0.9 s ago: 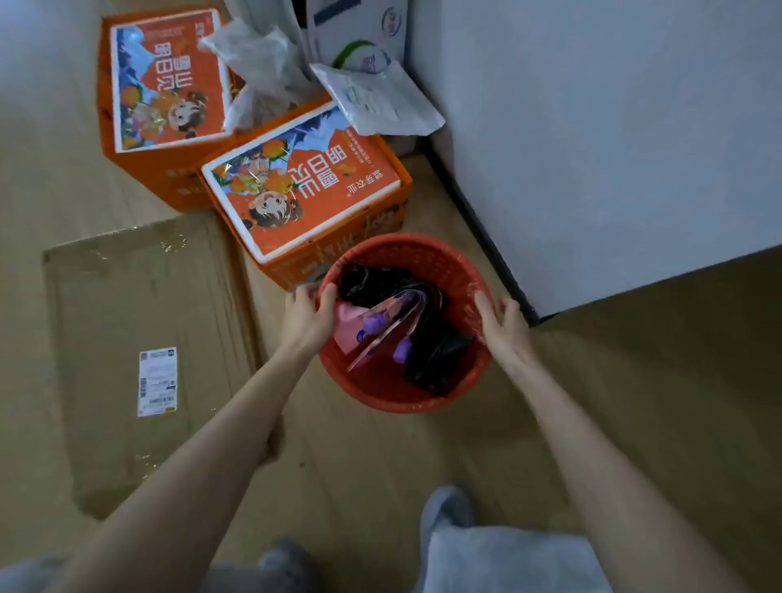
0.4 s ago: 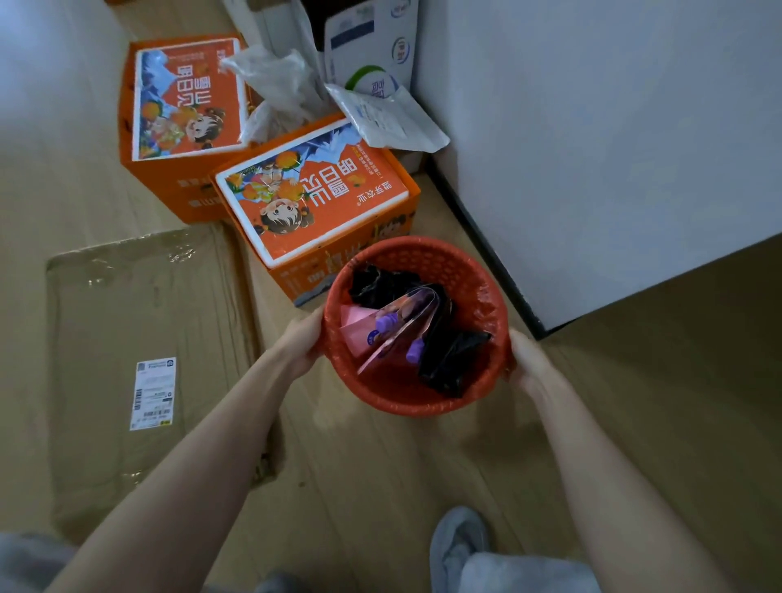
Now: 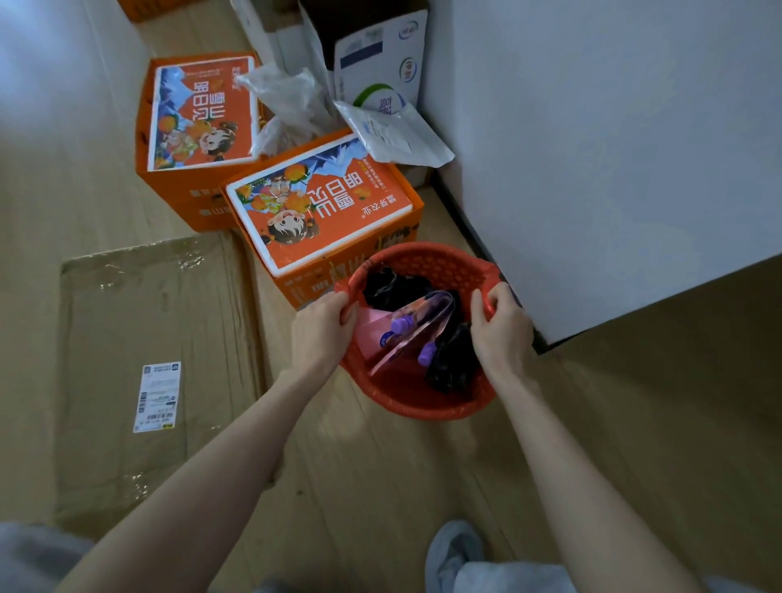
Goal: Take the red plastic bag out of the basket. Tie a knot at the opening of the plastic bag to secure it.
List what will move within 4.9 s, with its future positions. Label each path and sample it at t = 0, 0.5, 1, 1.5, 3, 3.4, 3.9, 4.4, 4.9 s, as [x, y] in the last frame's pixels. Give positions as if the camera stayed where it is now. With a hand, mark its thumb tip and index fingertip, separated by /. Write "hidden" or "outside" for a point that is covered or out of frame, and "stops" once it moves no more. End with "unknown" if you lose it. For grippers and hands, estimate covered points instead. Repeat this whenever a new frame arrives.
red plastic trash bag: [418, 333] [406, 341] [438, 306] hidden hidden hidden hidden hidden hidden
left hand: [353, 304]/[349, 321] [404, 276]/[401, 302] [405, 197]/[438, 234] unknown
right hand: [479, 291]/[485, 312] [425, 265]/[418, 298] [482, 224]/[461, 256] unknown

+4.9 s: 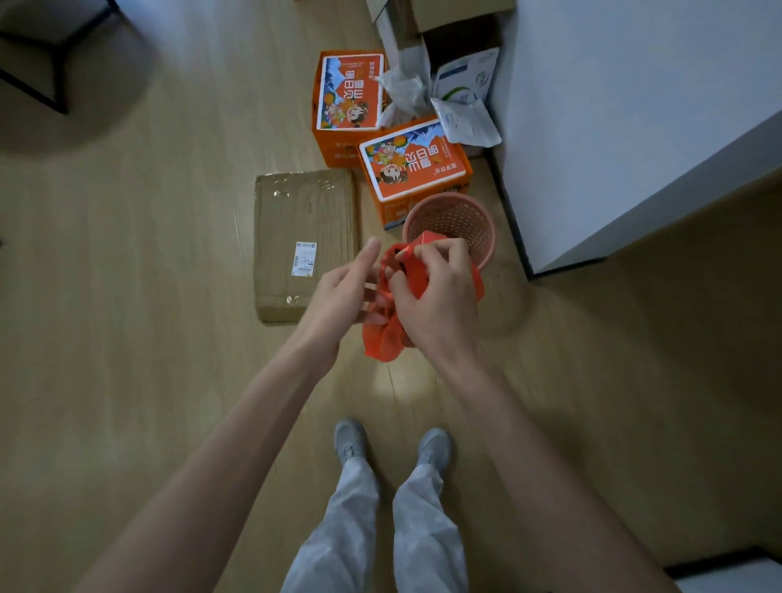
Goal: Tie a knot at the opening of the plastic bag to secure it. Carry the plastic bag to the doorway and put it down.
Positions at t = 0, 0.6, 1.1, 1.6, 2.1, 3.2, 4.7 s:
red plastic trash bag: [401, 300] [189, 354] outside outside outside outside outside
left hand: [380, 238]/[401, 274] [98, 276]/[142, 257] outside outside outside outside outside
right hand: [394, 266]/[403, 266] [123, 251]/[148, 254] outside outside outside outside outside

